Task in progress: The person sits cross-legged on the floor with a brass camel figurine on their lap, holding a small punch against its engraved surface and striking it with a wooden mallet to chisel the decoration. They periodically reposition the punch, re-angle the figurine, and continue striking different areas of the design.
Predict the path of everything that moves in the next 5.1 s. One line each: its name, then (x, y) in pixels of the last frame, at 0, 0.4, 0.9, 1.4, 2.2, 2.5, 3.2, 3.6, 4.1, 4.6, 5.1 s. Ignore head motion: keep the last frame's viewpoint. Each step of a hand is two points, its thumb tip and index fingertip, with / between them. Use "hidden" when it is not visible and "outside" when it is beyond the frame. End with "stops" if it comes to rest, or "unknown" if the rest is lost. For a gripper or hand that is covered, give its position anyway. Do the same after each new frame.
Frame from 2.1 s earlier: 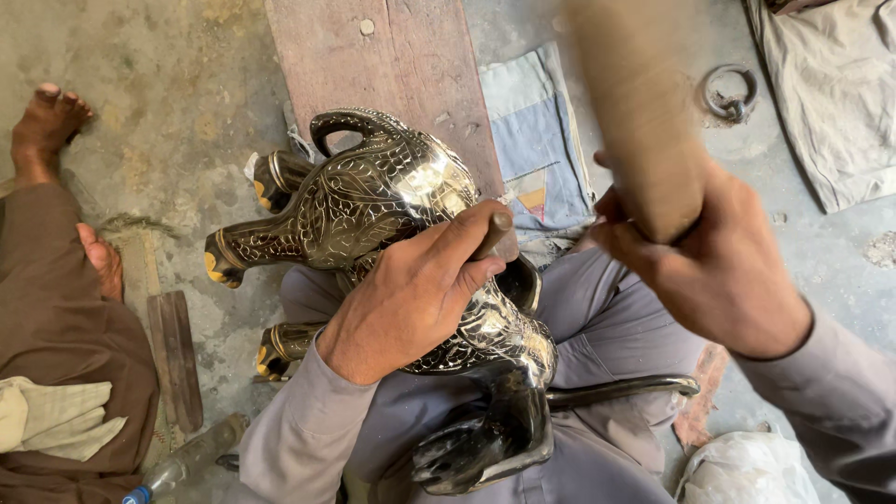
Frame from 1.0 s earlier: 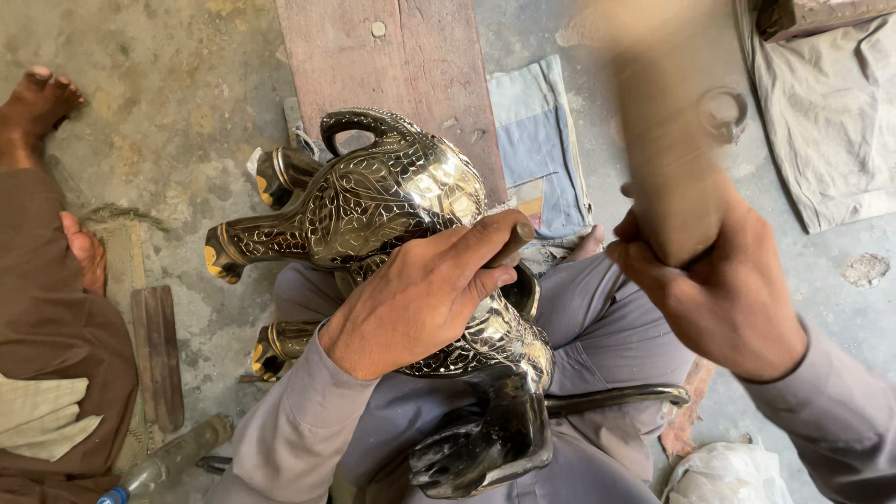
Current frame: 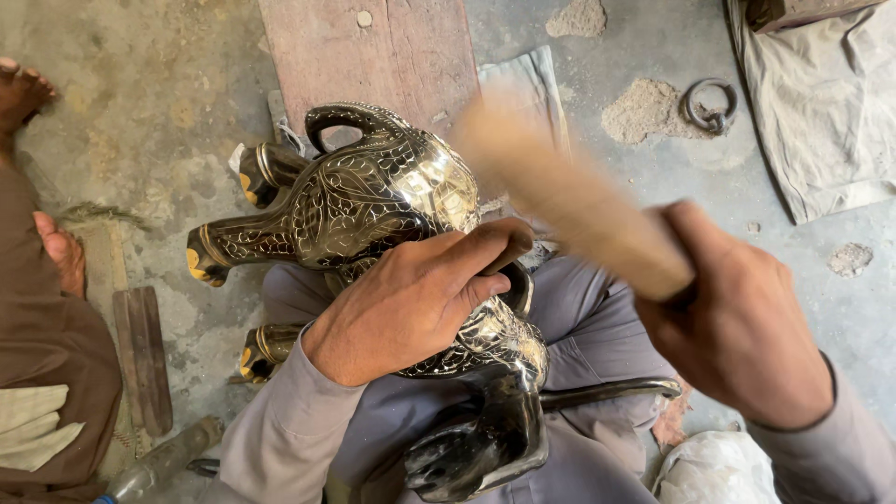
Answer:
wooden mallet stick: (588, 210) (657, 248) (708, 203) (658, 120) (549, 188) (573, 175) (664, 103) (518, 165) (527, 151) (566, 118) (707, 117)
small engraving punch: (508, 252) (370, 239) (484, 231) (494, 218) (489, 222) (488, 213) (466, 217) (469, 220) (472, 215) (471, 218) (498, 201)
left hand: (504, 288)/(519, 238) (423, 246)/(402, 206) (492, 265)/(493, 207) (495, 255)/(490, 216) (504, 254)/(515, 208) (494, 247)/(492, 204) (475, 248)/(475, 196) (482, 248)/(480, 207) (480, 250)/(479, 207) (472, 251)/(475, 201) (502, 235)/(503, 184)
right hand: (640, 283)/(646, 229) (625, 330)/(649, 306) (637, 315)/(672, 270) (601, 255)/(607, 227) (629, 242)/(621, 208) (656, 232)/(657, 192) (600, 222)/(612, 190) (612, 204)/(625, 165) (630, 209)/(623, 165) (608, 228)/(624, 188) (640, 215)/(667, 164)

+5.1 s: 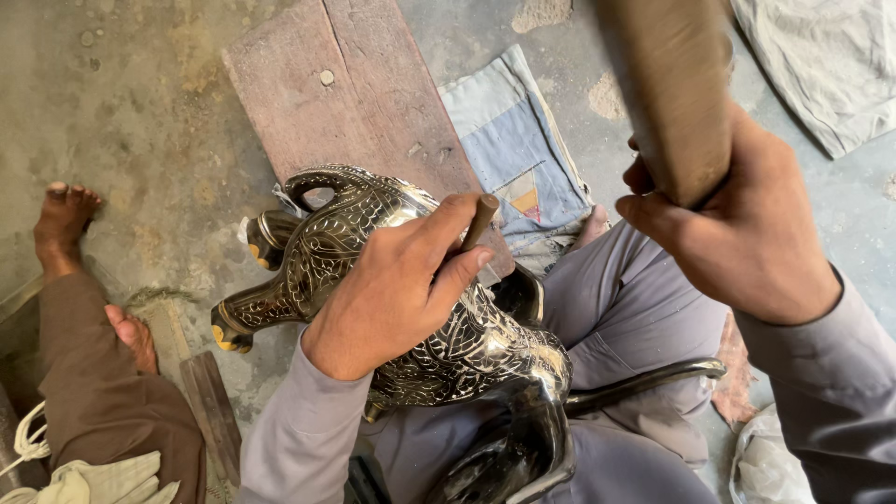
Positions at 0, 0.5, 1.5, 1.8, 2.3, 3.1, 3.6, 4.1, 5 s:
engraved black and brass animal figurine: (441, 333) (441, 333) (445, 284) (445, 280) (429, 303) (411, 311) stops
wooden mallet stick: (672, 91) (543, 153) (714, 179) (728, 168) (710, 170) (626, 260) (595, 263) (565, 278) (573, 278)
small engraving punch: (477, 224) (472, 224) (299, 402) (318, 402) (368, 367) (447, 310) (450, 313) (435, 313) (435, 312)
left hand: (488, 255)/(478, 206) (482, 256)/(477, 204) (315, 394)/(301, 386) (332, 398)/(316, 382) (399, 368)/(376, 366) (464, 319)/(436, 302) (459, 323)/(439, 313) (462, 324)/(436, 312) (455, 324)/(434, 308)
right hand: (628, 204)/(643, 147) (626, 224)/(623, 185) (682, 254)/(699, 253) (694, 244)/(707, 238) (678, 241)/(711, 223) (668, 292)/(634, 236) (672, 270)/(616, 230) (667, 260)/(593, 238) (674, 240)/(607, 239)

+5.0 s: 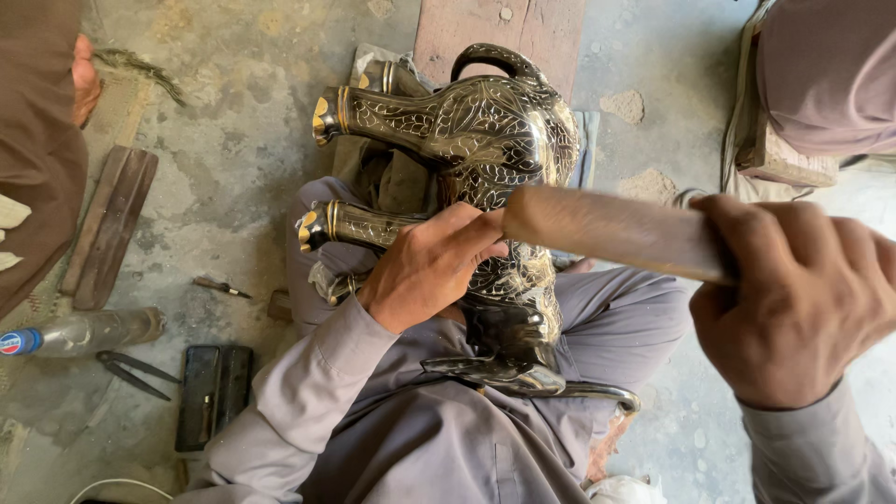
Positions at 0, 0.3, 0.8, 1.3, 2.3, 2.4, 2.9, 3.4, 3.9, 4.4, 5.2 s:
wooden mallet stick: (644, 238) (674, 246) (654, 221) (635, 234) (679, 168) (621, 209) (761, 191) (687, 236) (685, 245) (666, 262) (677, 264)
small engraving punch: (497, 220) (518, 236) (466, 213) (471, 220) (481, 232) (479, 231) (502, 232) (513, 236) (521, 240) (520, 239) (530, 241)
left hand: (495, 244)/(512, 210) (490, 247)/(519, 214) (483, 233)/(468, 216) (486, 254)/(487, 225) (481, 251)/(488, 215) (484, 251)/(492, 212) (494, 255)/(499, 217) (493, 251)/(507, 208) (487, 249)/(514, 214) (487, 246)/(517, 205) (491, 240)/(526, 207)
right hand: (731, 242)/(709, 209) (728, 272)/(723, 224) (715, 259)/(709, 225) (720, 254)/(707, 193) (674, 213)/(693, 142) (710, 228)/(676, 165) (688, 253)/(720, 176) (729, 254)/(726, 200) (751, 273)/(748, 211) (761, 287)/(724, 215) (775, 282)/(743, 233)

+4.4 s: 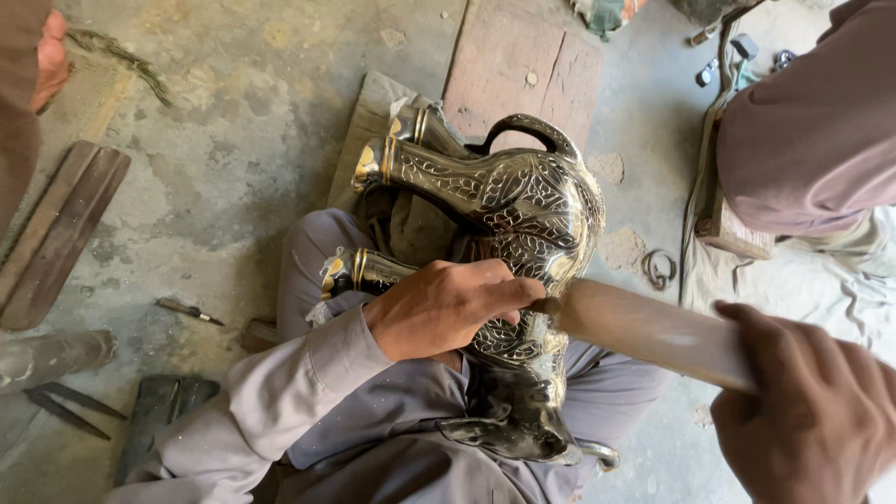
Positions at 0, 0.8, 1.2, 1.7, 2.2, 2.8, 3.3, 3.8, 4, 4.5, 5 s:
wooden mallet stick: (672, 339) (677, 338) (820, 360) (788, 385) (678, 306) (662, 261) (575, 195) (526, 237) (494, 195) (508, 245) (510, 240)
small engraving punch: (543, 305) (551, 308) (561, 310) (563, 315) (513, 265) (510, 270) (484, 261) (480, 273) (474, 268) (479, 279) (480, 281)
left hand: (501, 303)/(552, 278) (504, 296)/(560, 280) (506, 294)/(558, 291) (510, 296)/(557, 296) (513, 298)/(519, 258) (507, 298)/(507, 268) (494, 294)/(486, 271) (487, 297)/(480, 272) (484, 299)/(481, 275) stops
right hand: (756, 372)/(731, 306) (763, 366)/(741, 321) (715, 353)/(730, 333) (734, 366)/(815, 328) (718, 325)/(713, 287) (723, 300)/(709, 240) (630, 271)/(683, 253) (608, 246)/(621, 237) (593, 253)/(610, 230) (606, 262)/(605, 245) (624, 279)/(634, 250)

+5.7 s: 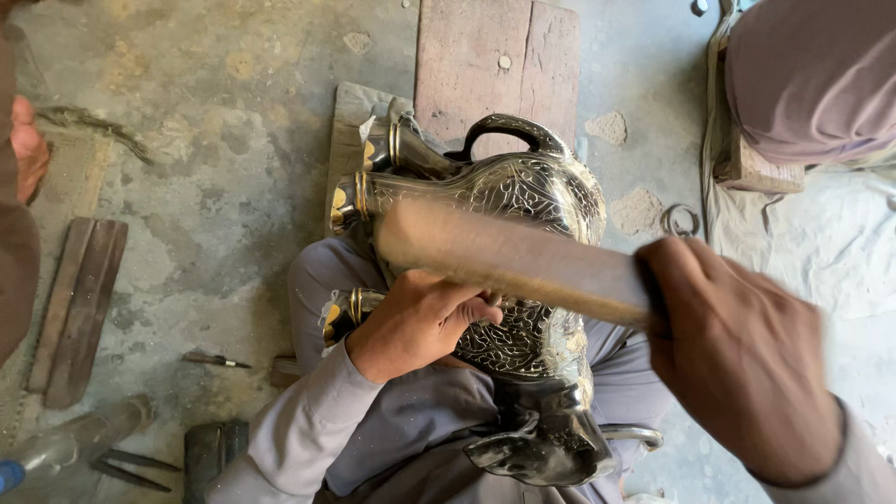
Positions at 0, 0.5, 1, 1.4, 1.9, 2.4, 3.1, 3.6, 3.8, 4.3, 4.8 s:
engraved black and brass animal figurine: (529, 315) (529, 315) (529, 315) (529, 315) (529, 315) (529, 315) (529, 315) (529, 315) (529, 315) (529, 315) (527, 271)
wooden mallet stick: (539, 269) (577, 224) (558, 262) (546, 266) (756, 141) (555, 257) (728, 140) (540, 203) (536, 240) (542, 254) (676, 260)
small engraving punch: (493, 298) (503, 287) (499, 293) (502, 285) (507, 275) (495, 294) (499, 280) (496, 278) (494, 285) (490, 289) (323, 332)
left hand: (494, 307)/(504, 277) (497, 307)/(512, 271) (496, 308)/(514, 264) (501, 305)/(516, 281) (511, 301)/(512, 270) (501, 303)/(504, 277) (497, 301)/(503, 276) (499, 300)/(504, 272) (495, 299)/(499, 279) (490, 300)/(495, 287) (358, 337)/(344, 324)
right hand: (663, 298)/(660, 279) (641, 307)/(685, 254) (675, 326)/(687, 278) (665, 316)/(681, 268) (631, 280)/(677, 251) (664, 279)/(666, 242) (625, 259)/(657, 230) (653, 273)/(679, 206) (667, 281)/(666, 219) (668, 309)/(673, 237) (643, 333)/(672, 340)

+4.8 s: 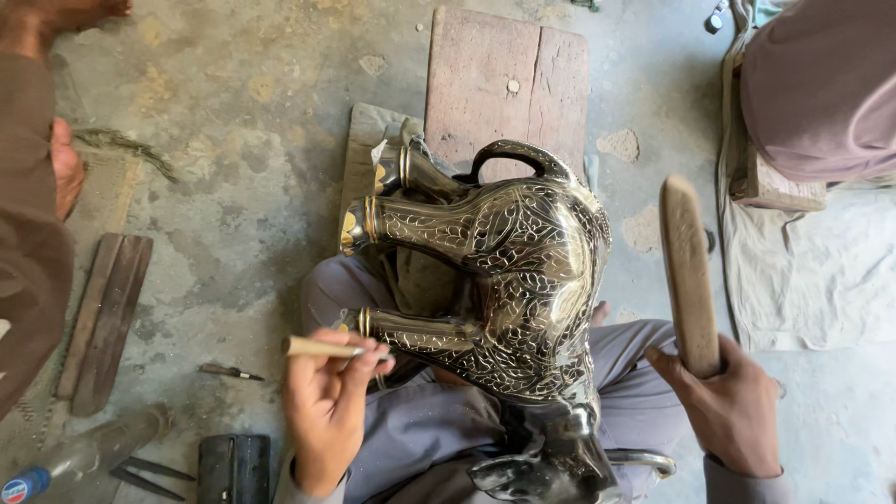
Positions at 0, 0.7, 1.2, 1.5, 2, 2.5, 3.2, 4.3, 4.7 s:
engraved black and brass animal figurine: (532, 294) (544, 305) (558, 304) (552, 293) (530, 285) stops
wooden mallet stick: (689, 280) (700, 313) (681, 313) (728, 295) (775, 333) (773, 309) (725, 320) (749, 345) (805, 348)
small engraving punch: (333, 349) (427, 307) (516, 316) (534, 319) (549, 312) (551, 311) (561, 314) (567, 330) (573, 333)
left hand: (366, 354)/(354, 341) (463, 325)/(445, 311) (533, 338)/(523, 322) (536, 338)/(543, 306) (535, 333)/(545, 301) (533, 331)/(545, 301) (533, 331)/(555, 302) (536, 342)/(566, 317) (542, 345)/(567, 324)
right hand: (654, 354)/(685, 362) (653, 360)/(661, 368) (643, 360)/(659, 369) (680, 373)/(740, 324) (717, 362)/(754, 319) (713, 351)/(731, 311) (719, 347)/(749, 306) (703, 362)/(719, 340) (702, 368)/(726, 340)

